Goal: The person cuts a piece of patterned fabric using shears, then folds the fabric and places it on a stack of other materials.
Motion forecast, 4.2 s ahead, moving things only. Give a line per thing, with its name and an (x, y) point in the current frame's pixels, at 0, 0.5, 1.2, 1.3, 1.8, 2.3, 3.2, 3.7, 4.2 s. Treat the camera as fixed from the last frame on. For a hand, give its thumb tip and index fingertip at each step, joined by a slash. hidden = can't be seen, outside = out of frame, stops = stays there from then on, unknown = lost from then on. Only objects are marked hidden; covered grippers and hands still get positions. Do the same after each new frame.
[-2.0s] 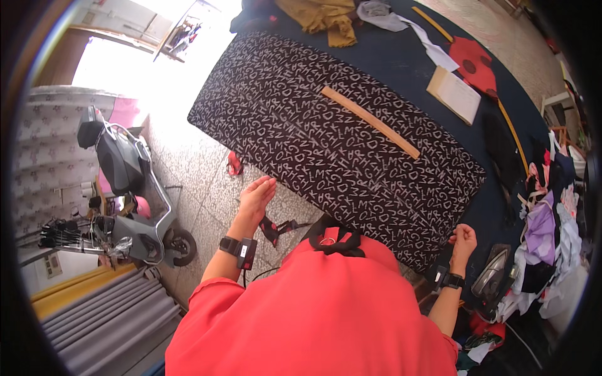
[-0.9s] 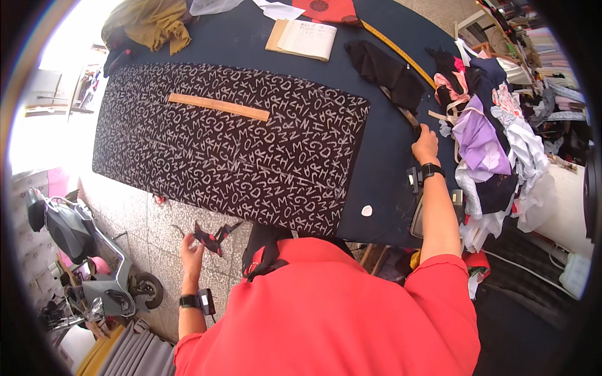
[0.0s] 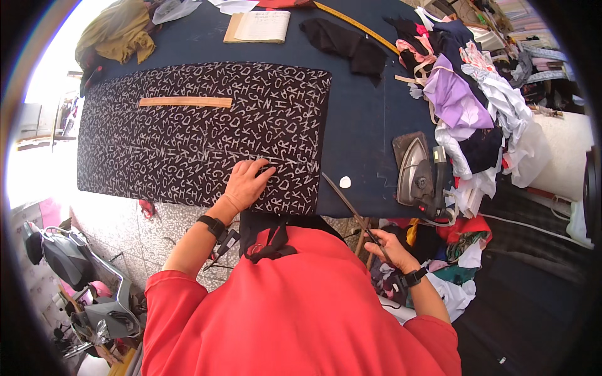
large tailor's shears: (358, 218) (348, 212) (355, 185) (356, 185) (350, 184) (345, 182) (315, 178) (299, 177) (283, 175)
left hand: (263, 181)/(274, 169) (264, 183)/(275, 172) (266, 189)/(276, 175) (267, 190)/(275, 176) (268, 191)/(275, 177) (271, 193)/(274, 179) (272, 196)/(274, 184) stops
right hand: (365, 246)/(365, 237) (355, 239)/(355, 226) (378, 207)/(375, 197) (379, 207)/(376, 197) (373, 204)/(369, 192) (366, 201)/(362, 189) (335, 193)/(333, 183) (318, 194)/(318, 183) (304, 192)/(305, 184)

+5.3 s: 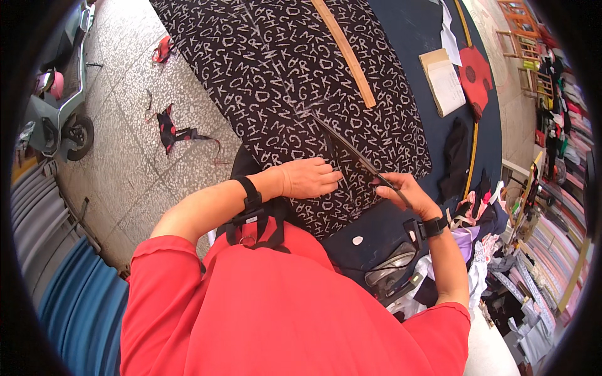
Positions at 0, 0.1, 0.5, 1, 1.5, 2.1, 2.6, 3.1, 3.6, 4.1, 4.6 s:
large tailor's shears: (366, 164) (366, 160) (374, 149) (376, 133) (372, 127) (356, 176) (325, 210) (308, 196) (311, 218) (325, 226) (337, 212)
black fabric with white letter print: (301, 89) (301, 89) (301, 89) (301, 89) (301, 89) (321, 72) (328, 64) (304, 37) (308, 41) stops
left hand: (320, 190)/(330, 184) (319, 191)/(330, 185) (322, 190)/(329, 186) (322, 192)/(330, 187) (322, 191)/(330, 187) (314, 114)/(330, 106) (322, 116)/(331, 115) (275, 115)/(287, 116) (319, 162)/(339, 158) (352, 144)/(362, 147) (372, 128)/(394, 124)
right hand: (377, 192)/(374, 181) (379, 188)/(376, 178) (388, 175)/(384, 161) (399, 157)/(394, 138) (398, 153)/(395, 131) (355, 210)/(364, 194) (306, 239)/(312, 228) (279, 222)/(287, 215) (285, 232)/(291, 226) (296, 244)/(294, 239) (316, 219)/(315, 215)

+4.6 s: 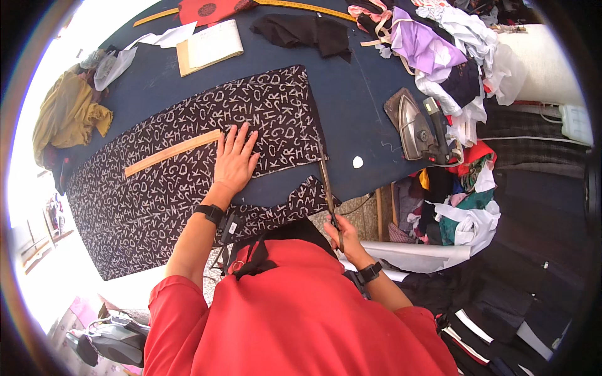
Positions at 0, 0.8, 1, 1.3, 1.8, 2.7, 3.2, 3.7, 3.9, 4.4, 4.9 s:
large tailor's shears: (330, 199) (324, 193) (324, 184) (324, 179) (322, 163) (323, 149) (320, 136) (317, 125) (317, 119) (323, 118) (350, 164)
right hand: (325, 225)/(327, 217) (315, 219)/(320, 215) (315, 209)/(321, 205) (314, 203)/(321, 200) (312, 188)/(324, 185) (312, 172)/(322, 172) (309, 155)/(321, 157) (307, 145)/(316, 147) (306, 138)/(316, 143) (316, 135)/(320, 144) (341, 187)/(341, 188)

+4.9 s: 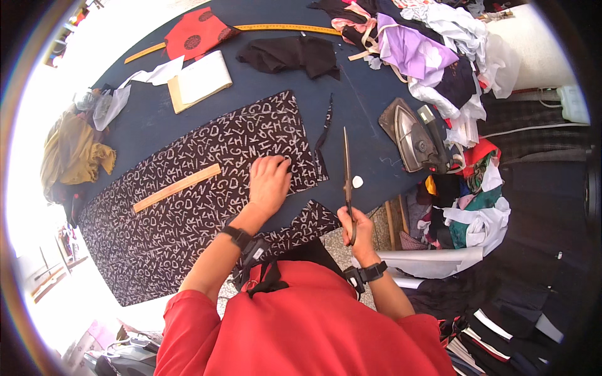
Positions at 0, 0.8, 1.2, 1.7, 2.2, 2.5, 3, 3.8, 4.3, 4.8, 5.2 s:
large tailor's shears: (348, 188) (349, 201) (284, 264) (278, 281) (290, 243) (277, 241) (271, 239) (253, 244) (237, 247) (219, 254) (205, 258)
thin strip of letter-print fabric: (323, 138) (260, 273) (210, 329) (209, 277) stops
left hand: (289, 175)/(288, 160) (255, 271)/(253, 265) (215, 336)/(209, 330) (225, 331)/(222, 325) (185, 281)/(174, 279) (182, 278)/(166, 281) unknown
right hand: (340, 212)/(341, 212) (347, 230)/(348, 225) (296, 284)/(299, 272) (296, 299)/(299, 288) (310, 260)/(313, 247) (296, 256)/(297, 241) (291, 254)/(292, 242) (274, 256)/(276, 245) (256, 259)/(260, 248) (235, 265)/(242, 255) (218, 269)/(225, 257)

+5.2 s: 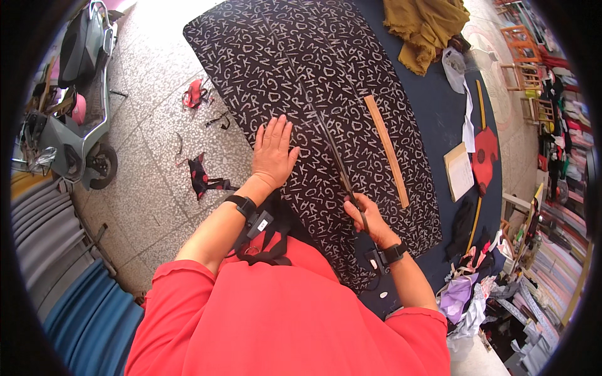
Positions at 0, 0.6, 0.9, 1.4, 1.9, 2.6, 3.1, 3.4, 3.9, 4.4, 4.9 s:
large tailor's shears: (345, 181) (338, 160) (335, 155) (329, 132) (318, 112) (301, 83) (292, 66) (283, 51) (279, 43) (279, 40) (354, 172)
left hand: (297, 149)/(290, 123) (289, 147)/(287, 124) (274, 117)/(277, 107) (234, 52)/(232, 38) stops
right hand: (345, 205)/(348, 204) (337, 184)/(340, 185) (335, 178)/(339, 179) (328, 158)/(334, 160) (317, 135)/(324, 139) (297, 99)/(305, 105) (287, 80)/(296, 88) (280, 62)/(288, 74) (275, 54)/(285, 65) (276, 55)/(286, 65) (337, 197)/(353, 191)

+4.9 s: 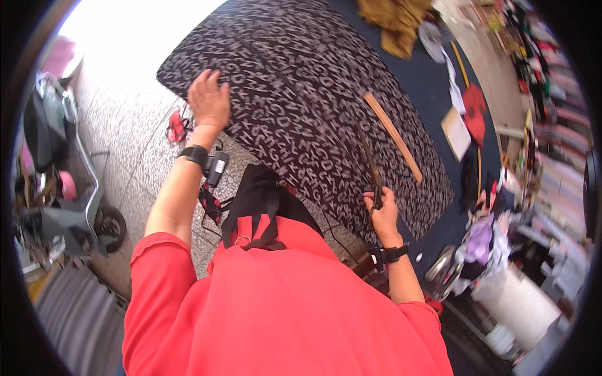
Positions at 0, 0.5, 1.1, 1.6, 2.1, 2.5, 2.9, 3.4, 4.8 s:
large tailor's shears: (374, 173) (395, 218) (335, 213) (82, 122) (277, 135) (298, 116) (286, 104) (253, 106) (205, 33)
black fabric with white letter print: (315, 118) (331, 118) (305, 103) (321, 69) (315, 54) (326, 71) (316, 76) (309, 67) (309, 58)
left hand: (226, 85)/(217, 72) (228, 155)/(229, 142) (210, 192)/(213, 184) (127, 123)/(134, 96) (140, 42)/(134, 10) (188, 71)/(205, 58) (229, 74)/(230, 47) (200, 36)/(211, 33) (199, 17)/(207, 21)
right hand: (367, 199)/(377, 189) (383, 234)/(399, 230) (322, 246)/(337, 226) (102, 183)/(106, 135) (248, 168)/(273, 153) (283, 142)/(304, 135) (278, 135)/(298, 126) (234, 129)/(253, 127) (184, 33)/(191, 45)

